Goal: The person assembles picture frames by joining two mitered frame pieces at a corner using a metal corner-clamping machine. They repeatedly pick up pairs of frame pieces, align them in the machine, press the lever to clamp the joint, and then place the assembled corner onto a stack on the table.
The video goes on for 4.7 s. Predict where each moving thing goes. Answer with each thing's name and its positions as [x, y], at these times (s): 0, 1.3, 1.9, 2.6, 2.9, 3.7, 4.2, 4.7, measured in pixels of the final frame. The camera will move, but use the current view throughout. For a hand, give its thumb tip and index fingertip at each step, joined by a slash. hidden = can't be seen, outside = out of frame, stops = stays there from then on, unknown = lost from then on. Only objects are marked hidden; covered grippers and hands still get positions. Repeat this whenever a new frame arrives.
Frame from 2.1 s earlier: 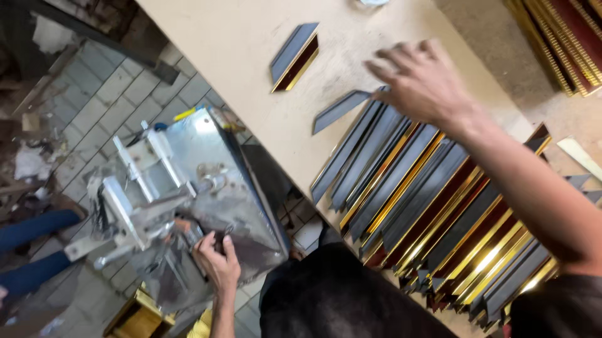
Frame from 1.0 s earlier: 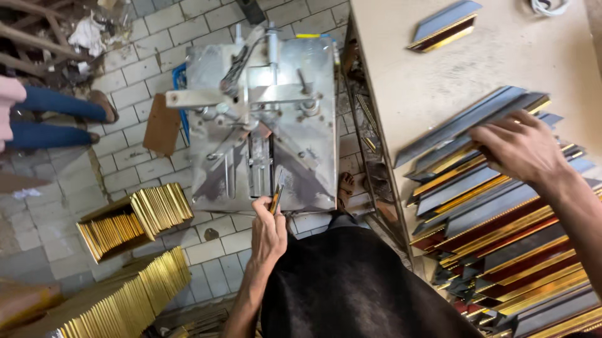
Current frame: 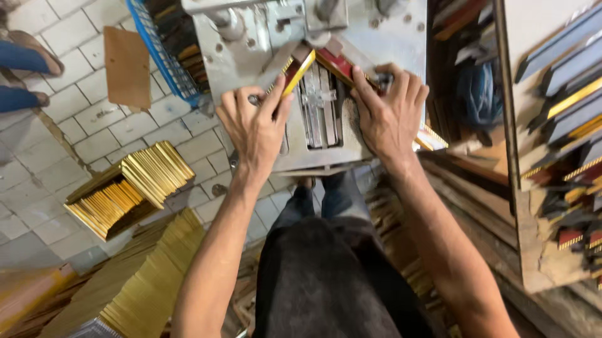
short red and gold frame piece: [293, 75] [326, 118] outside stops
long red and gold frame piece: [374, 96] [418, 129] outside stops
short red and gold frame piece: outside outside outside [299, 89] [280, 87] [291, 70] [292, 68] [310, 130]
long red and gold frame piece: hidden outside [601, 148] [490, 156] [399, 123] [377, 97] [380, 99] [370, 131]
left hand: [291, 101]/[282, 80] [288, 161]/[274, 146] outside [296, 119]/[290, 101] [276, 118]/[268, 101] [292, 98]/[284, 79] [291, 94]/[281, 88] [322, 171]/[313, 150]
right hand: [352, 90]/[354, 67] [436, 167]/[443, 146] outside/[599, 120] [489, 155]/[471, 131] [377, 133]/[379, 102] [350, 88]/[351, 65] [346, 85]/[361, 80] [384, 159]/[412, 148]

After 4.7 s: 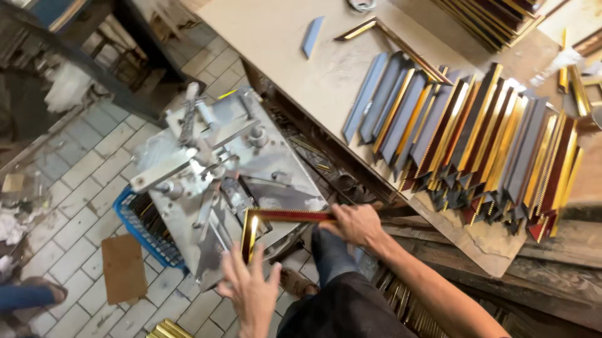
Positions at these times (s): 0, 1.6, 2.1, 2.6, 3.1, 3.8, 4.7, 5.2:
short red and gold frame piece: [357, 30] [337, 183] [275, 177] [260, 186] [247, 187] [250, 185] outside outside
long red and gold frame piece: [412, 52] [353, 103] [280, 248] [278, 261] [255, 254] [256, 254] [165, 292] [202, 278]
short red and gold frame piece: [248, 235] outside outside [206, 326] [201, 299] [202, 300] [227, 236] [249, 211]
long red and gold frame piece: [296, 216] [281, 281] [268, 295] [212, 248] [215, 240] [214, 239] [186, 336] [263, 267]
left hand: [275, 261]/[261, 249] [270, 273]/[252, 262] [270, 293]/[261, 286] [229, 236]/[219, 221] [234, 220]/[221, 211] [232, 214]/[223, 211] outside [235, 189]/[238, 199]
right hand: [317, 230]/[334, 213] [344, 160]/[344, 157] [281, 197]/[297, 167] [280, 196]/[279, 187] [256, 195]/[258, 186] [256, 192]/[268, 183] [261, 188]/[269, 162] [263, 205]/[261, 174]

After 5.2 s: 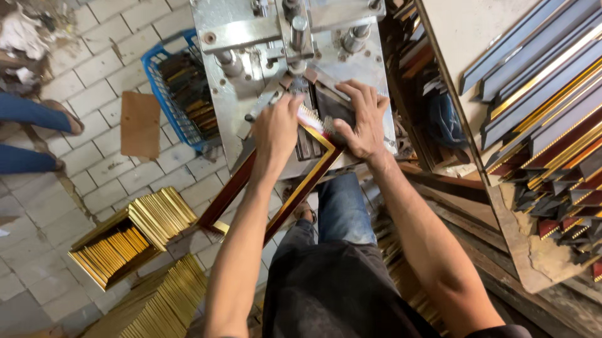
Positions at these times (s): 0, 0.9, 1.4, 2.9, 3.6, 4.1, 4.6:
short red and gold frame piece: [226, 232] [240, 210] [242, 213] hidden hidden hidden hidden
long red and gold frame piece: [240, 177] [258, 142] [260, 144] hidden hidden hidden hidden
short red and gold frame piece: [318, 127] [322, 100] [323, 105] hidden hidden hidden hidden
long red and gold frame piece: [303, 190] [307, 177] [305, 178] hidden hidden hidden hidden
left hand: [302, 93]/[297, 106] [285, 125]/[273, 114] [286, 123]/[271, 122] [280, 143]/[258, 136] [296, 132]/[282, 128] [222, 277]/[215, 271] [175, 190]/[168, 177]
right hand: [332, 125]/[340, 87] [323, 111]/[329, 101] [321, 111]/[336, 106] unknown

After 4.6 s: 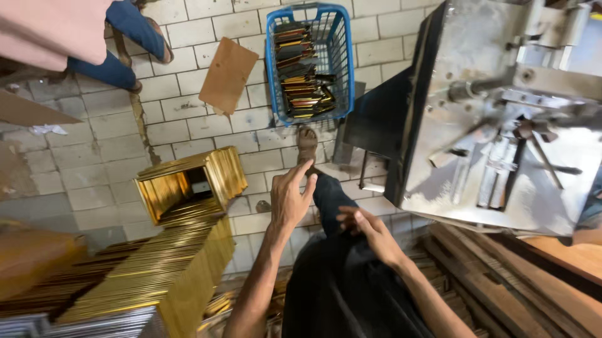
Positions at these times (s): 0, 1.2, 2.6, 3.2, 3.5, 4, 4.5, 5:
bundle of short frame pieces: [306, 94] [307, 90] [307, 98] [295, 99] [295, 119] [328, 207] outside outside
left hand: [312, 177]/[307, 161] [304, 90]/[296, 52] [296, 101]/[297, 88] [281, 95]/[286, 77] [287, 128]/[296, 106] [304, 208]/[332, 184] outside/[419, 328] outside/[491, 335]
right hand: [362, 211]/[345, 207] [299, 95]/[295, 100] [301, 112]/[307, 108] [288, 118]/[309, 110] [282, 147]/[319, 138] [292, 221]/[324, 216] outside/[385, 336] outside

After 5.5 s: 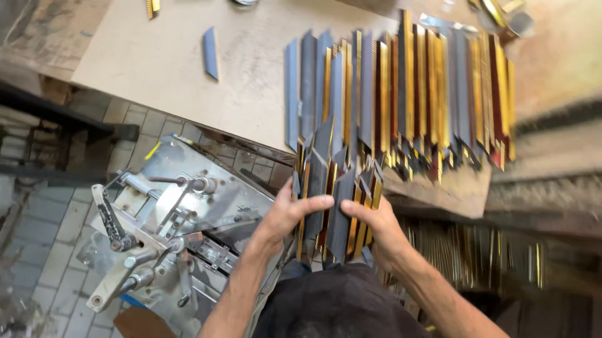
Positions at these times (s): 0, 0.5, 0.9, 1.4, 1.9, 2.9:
bundle of short frame pieces: [336, 202] [250, 68] [209, 53] [208, 44] stops
short grey and gold frame piece: hidden hidden hidden [265, 58] [255, 71] [229, 251]
left hand: [327, 202]/[321, 177] [241, 65]/[235, 81] [206, 45]/[179, 50] [255, 73]/[244, 55] [254, 92]/[245, 82] [236, 267]/[219, 261]
right hand: [345, 206]/[343, 189] [251, 67]/[267, 77] [209, 54]/[254, 78] [264, 76]/[269, 75] [383, 123]/[358, 114] [386, 76]/[369, 78]

